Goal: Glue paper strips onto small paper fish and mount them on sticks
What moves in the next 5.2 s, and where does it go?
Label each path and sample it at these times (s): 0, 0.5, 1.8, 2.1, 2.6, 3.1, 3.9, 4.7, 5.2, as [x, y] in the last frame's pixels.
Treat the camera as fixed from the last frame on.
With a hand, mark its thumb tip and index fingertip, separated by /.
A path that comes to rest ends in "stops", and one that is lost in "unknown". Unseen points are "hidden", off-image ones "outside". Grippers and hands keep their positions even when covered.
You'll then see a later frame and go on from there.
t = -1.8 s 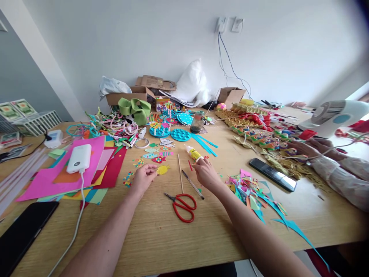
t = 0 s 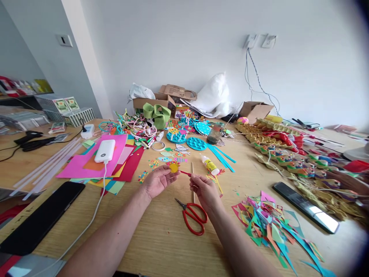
yellow paper fish: [174, 167] [175, 168] [181, 177] [175, 171] [181, 175] stops
red paper strip: [186, 173] [187, 175] [187, 181] [187, 175] [179, 178] stops
left hand: [171, 171]/[171, 167] [171, 173]/[171, 169] [176, 179]/[175, 175] [172, 175]/[169, 172] [181, 179]/[180, 176] [182, 179]/[182, 178] stops
right hand: [192, 175]/[190, 176] [193, 175]/[189, 177] [186, 182]/[186, 186] [189, 178]/[189, 181] [182, 182]/[181, 187] stops

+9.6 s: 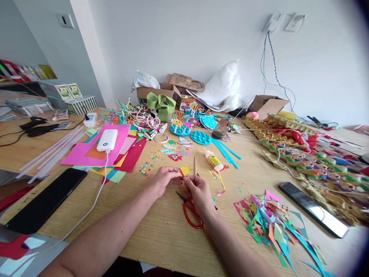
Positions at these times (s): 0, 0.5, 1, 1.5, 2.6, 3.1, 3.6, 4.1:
right hand: [184, 177]/[183, 181] [184, 177]/[184, 181] [183, 177]/[184, 181] [183, 177]/[184, 182] [182, 179]/[187, 186] [182, 179]/[187, 186] [182, 179]/[188, 187] [181, 180]/[185, 186]

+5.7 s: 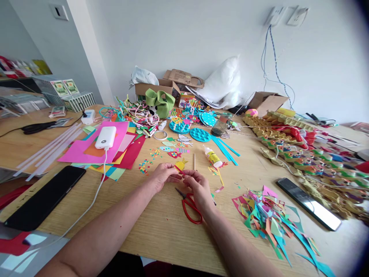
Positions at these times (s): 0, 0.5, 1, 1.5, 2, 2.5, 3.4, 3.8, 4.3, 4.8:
yellow paper fish: [180, 165] [185, 174] [184, 172] [182, 171] [181, 169] stops
red paper strip: [179, 170] [183, 179] [181, 177] [181, 177] [179, 174] stops
glue bottle with yellow label: [213, 158] [213, 158] [213, 158] [213, 158] [213, 152] [211, 147] stops
left hand: [181, 172]/[181, 171] [185, 180]/[183, 179] [182, 174]/[181, 174] [181, 173]/[179, 172] stops
right hand: [184, 174]/[183, 173] [192, 169]/[195, 166] [192, 169]/[195, 166] [235, 157]/[223, 161] [210, 156]/[217, 150] [215, 148]/[217, 144] [223, 162]/[225, 164] [229, 161]/[228, 163] [222, 161]/[224, 161] [227, 166]/[227, 165]

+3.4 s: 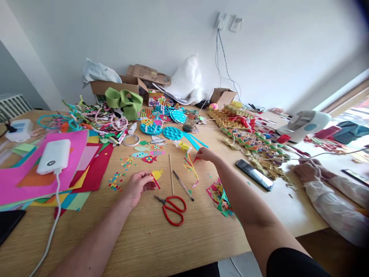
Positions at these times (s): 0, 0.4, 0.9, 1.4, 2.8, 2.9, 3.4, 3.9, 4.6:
yellow paper fish: [156, 175] [157, 175] [157, 175] [157, 175] [148, 167] [148, 166] [151, 169] [154, 171] [154, 172]
red paper strip: [156, 181] [156, 181] [156, 182] [156, 181] [150, 172] [149, 173] [152, 175] stops
red paper strip: [195, 159] [197, 159] [197, 161] [196, 161] [165, 169] [163, 168] [156, 173] stops
left hand: [155, 178]/[155, 176] [156, 178]/[155, 177] [156, 178]/[155, 177] [156, 178]/[155, 177] [148, 170]/[145, 171] [148, 170]/[145, 171] [151, 171]/[149, 172] [153, 174]/[152, 173] [154, 174]/[152, 174]
right hand: [197, 157]/[198, 158] [201, 156]/[201, 157] [196, 156]/[197, 156] [200, 160]/[200, 160] [163, 172]/[165, 170] [162, 172]/[164, 172] [157, 176]/[159, 180] [157, 177]/[160, 182] [157, 177]/[161, 183]

